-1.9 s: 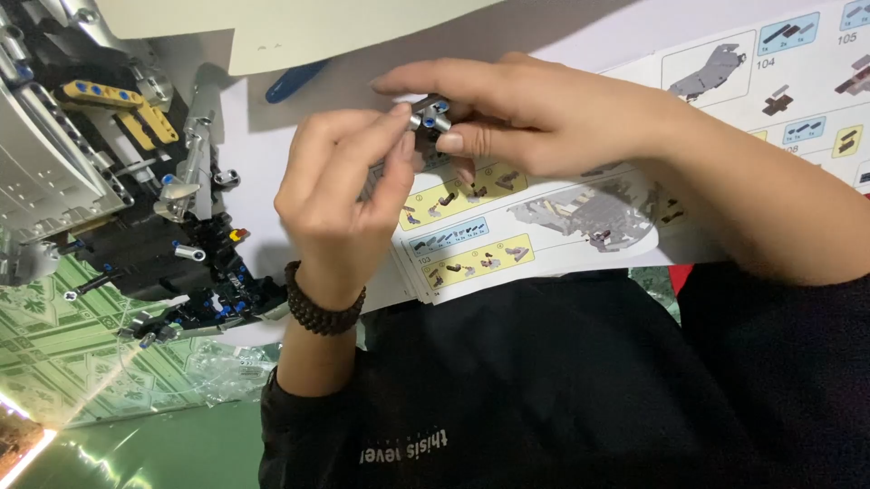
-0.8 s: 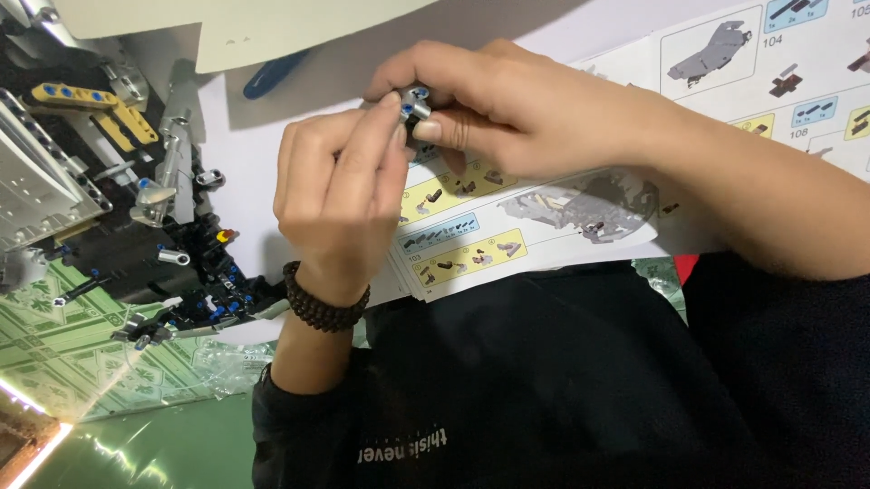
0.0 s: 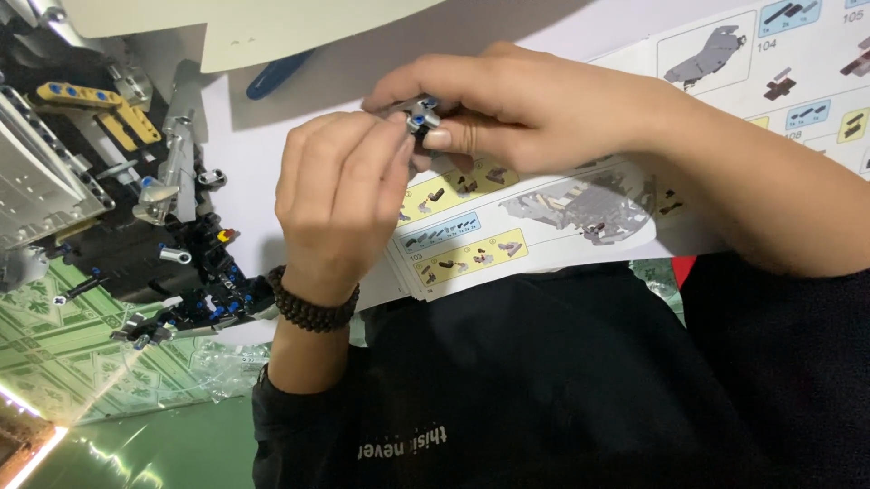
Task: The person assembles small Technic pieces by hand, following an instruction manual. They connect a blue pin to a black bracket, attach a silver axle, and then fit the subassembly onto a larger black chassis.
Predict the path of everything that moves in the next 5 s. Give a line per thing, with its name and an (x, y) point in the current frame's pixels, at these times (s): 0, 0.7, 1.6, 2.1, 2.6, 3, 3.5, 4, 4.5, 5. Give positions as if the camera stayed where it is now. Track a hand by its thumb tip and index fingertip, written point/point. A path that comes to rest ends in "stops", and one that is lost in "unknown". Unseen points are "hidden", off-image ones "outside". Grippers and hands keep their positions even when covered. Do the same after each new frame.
silver and black Technic subassembly: (420, 118) (410, 118) (410, 116) (398, 116) (398, 116) (399, 121) (405, 123) (409, 68) (415, 87) (416, 75)
left hand: (403, 136)/(403, 113) (390, 135)/(393, 121) (390, 131)/(379, 104) (376, 123)/(364, 107) (377, 128)/(369, 114) (377, 131)/(369, 114) (396, 140)/(379, 129) (267, 128)/(271, 97) (277, 139)/(271, 114) (277, 174)/(293, 131)
right hand: (439, 142)/(381, 107) (432, 140)/(372, 93) (437, 155)/(372, 105) (427, 137)/(373, 89) (427, 137)/(370, 85) (429, 136)/(378, 100) (425, 119)/(375, 95) (430, 65)/(392, 64) (430, 77)/(386, 65) (441, 63)/(395, 49)

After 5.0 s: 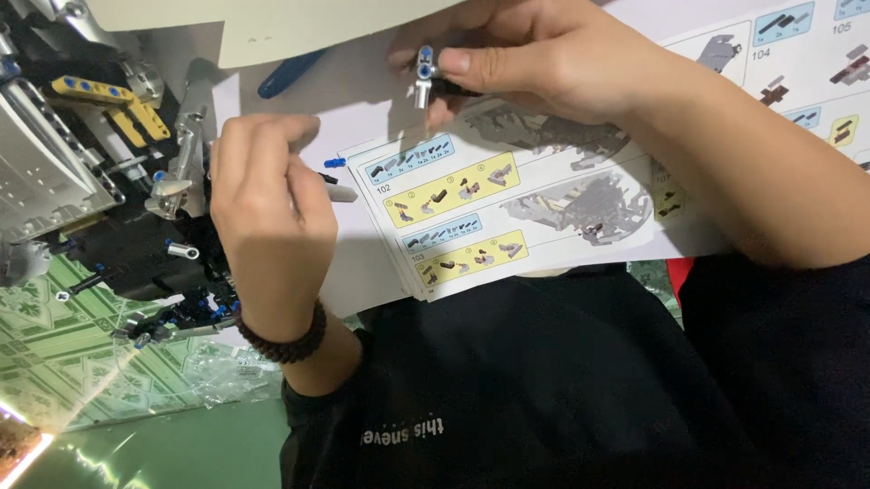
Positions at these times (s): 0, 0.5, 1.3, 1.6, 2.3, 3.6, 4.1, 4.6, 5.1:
blue Technic pin: (334, 163) (326, 177) (314, 199) (308, 182) (319, 142) (357, 133) (354, 126) (349, 112) (350, 109)
flat silver Technic piece: (341, 194) (341, 194) (332, 191) (331, 174) (343, 123) (389, 123) stops
left hand: (294, 170)/(312, 129) (333, 156)/(326, 157) (336, 198)/(322, 165) (334, 177)/(323, 161) (343, 131)/(329, 118) (382, 131)/(369, 107) (366, 127)/(360, 110) (350, 123)/(346, 99) (349, 117)/(340, 88)
right hand: (453, 68)/(409, 55) (441, 67)/(405, 55) (438, 64)/(392, 50) (441, 65)/(397, 58) (441, 65)/(396, 55) (438, 85)/(391, 66) (442, 78)/(397, 68) (438, 66)/(399, 55) (439, 68)/(398, 57)

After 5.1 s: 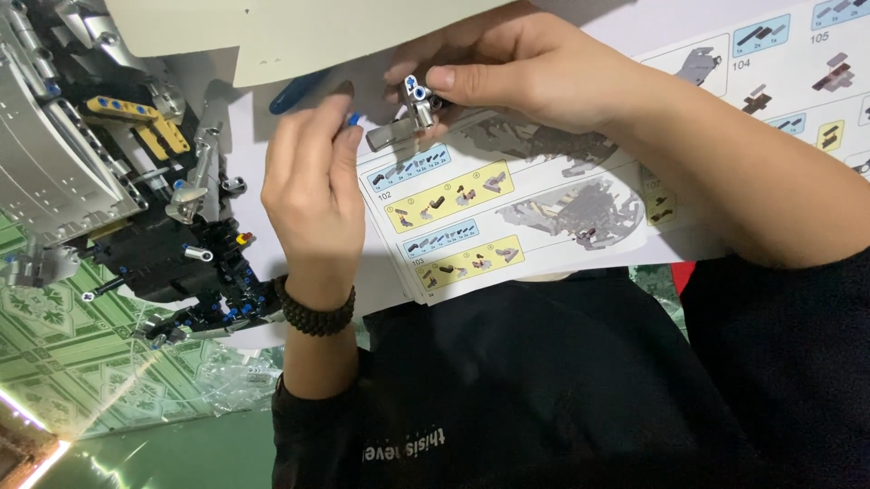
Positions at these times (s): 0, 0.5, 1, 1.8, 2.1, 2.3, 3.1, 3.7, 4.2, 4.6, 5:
blue Technic pin: (353, 121) hidden hidden hidden hidden hidden hidden (376, 130) stops
flat silver Technic piece: (389, 134) (389, 134) (389, 134) (409, 136) (410, 137) (408, 137) (396, 136) stops
left hand: (353, 129)/(344, 102) (368, 141)/(376, 116) (383, 133)/(374, 101) (391, 140)/(396, 118) (392, 144)/(399, 121) (399, 146)/(398, 116) (361, 139)/(372, 96) (379, 138)/(372, 116) (381, 140)/(358, 114) (381, 138)/(366, 113) (380, 139)/(369, 114)
right hand: (437, 82)/(399, 72) (439, 77)/(409, 65) (440, 68)/(403, 75) (445, 64)/(402, 69) (439, 66)/(400, 70) (436, 68)/(397, 72) (435, 69)/(399, 74) (441, 64)/(400, 72) (443, 63)/(403, 75) (438, 74)/(404, 78) (435, 87)/(403, 67)

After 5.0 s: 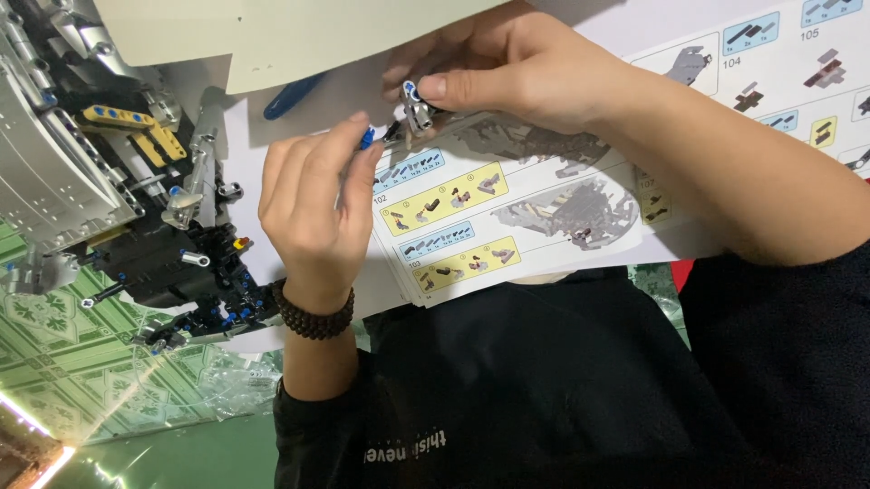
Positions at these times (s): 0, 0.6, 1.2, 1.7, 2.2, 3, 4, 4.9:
blue Technic pin: (367, 137) (368, 138) (358, 138) (375, 142) (357, 125) (365, 123) (372, 137) (402, 140)
left hand: (375, 144)/(362, 120) (372, 144)/(365, 126) (364, 139)/(346, 113) (380, 147)/(364, 127) (352, 136)/(345, 112) (359, 136)/(356, 110) (377, 148)/(361, 126) (405, 145)/(391, 135)
right hand: (428, 92)/(397, 73) (428, 88)/(394, 77) (421, 109)/(411, 89) (423, 110)/(387, 86) (429, 128)/(384, 81) (431, 118)/(387, 76) (420, 117)/(389, 71) (420, 121)/(387, 77)

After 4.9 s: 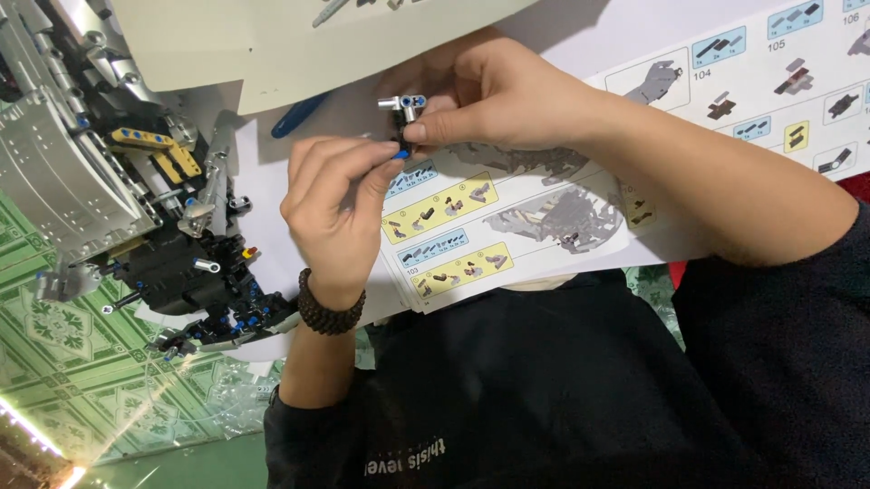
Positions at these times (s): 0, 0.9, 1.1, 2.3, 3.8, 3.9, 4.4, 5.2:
silver and black Technic subassembly: (404, 117) (412, 123) (424, 142) (421, 140) (426, 143) (425, 144) (425, 150) (406, 128)
blue Technic pin: (401, 155) (388, 157) (403, 173) (415, 171) (410, 176) (409, 175) (418, 176) (400, 157)
left hand: (404, 160)/(391, 151) (381, 170)/(373, 151) (399, 191)/(384, 172) (409, 185)/(377, 145) (413, 177)/(412, 171) (405, 175)/(409, 167) (414, 176)/(418, 177) (356, 160)/(359, 136)
right hand: (417, 137)/(387, 99) (425, 149)/(381, 111) (438, 162)/(408, 138) (430, 168)/(404, 140) (420, 164)/(420, 142) (420, 167)/(424, 147) (420, 168)/(429, 149) (428, 128)/(381, 99)

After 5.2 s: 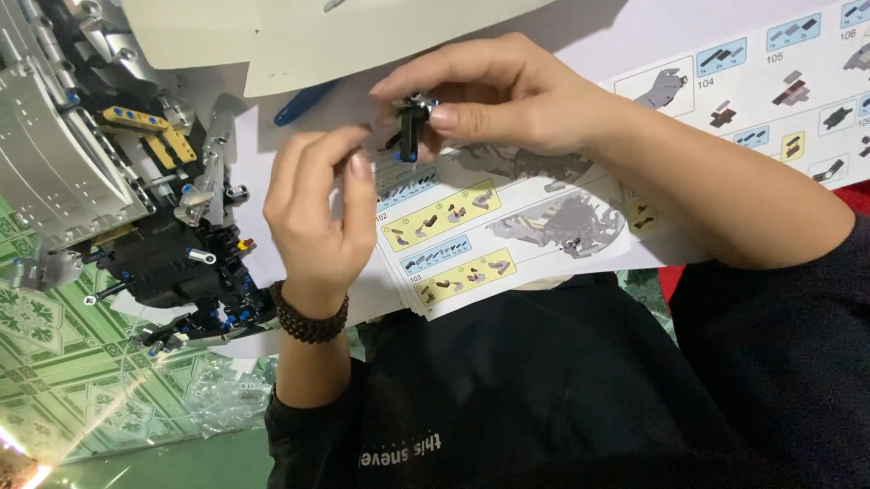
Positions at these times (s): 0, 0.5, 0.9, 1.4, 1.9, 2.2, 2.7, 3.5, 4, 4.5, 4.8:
silver and black Technic subassembly: (412, 126) (393, 131) (408, 117) (403, 100) (409, 96) (414, 110) (413, 133) (405, 134) (401, 128) (411, 123) (412, 131)
blue Technic pin: (405, 156) (378, 162) (409, 139) (404, 128) (415, 130) (425, 140) (422, 163) (416, 172) (415, 166) (415, 159) (409, 159)
short black Technic pin: (393, 140) (393, 140) (393, 140) (393, 140) (397, 138) (385, 134) (386, 150) (402, 163) hidden hidden hidden
left hand: (360, 158)/(363, 134) (402, 161)/(383, 145) (351, 172)/(362, 140) (383, 166)/(387, 141) (386, 145)/(387, 131) (379, 139)/(377, 133) (390, 168)/(373, 148) (400, 178)/(388, 162) (405, 155)/(395, 149) (409, 166)/(397, 154) (402, 167)/(394, 148)
right hand: (434, 127)/(387, 97) (419, 139)/(372, 103) (431, 111)/(390, 91) (430, 88)/(390, 68) (431, 86)/(395, 65) (432, 91)/(389, 81) (431, 156)/(403, 130) (428, 157)/(385, 92) (423, 151)/(387, 87) (425, 148)/(395, 86) (426, 154)/(401, 105)

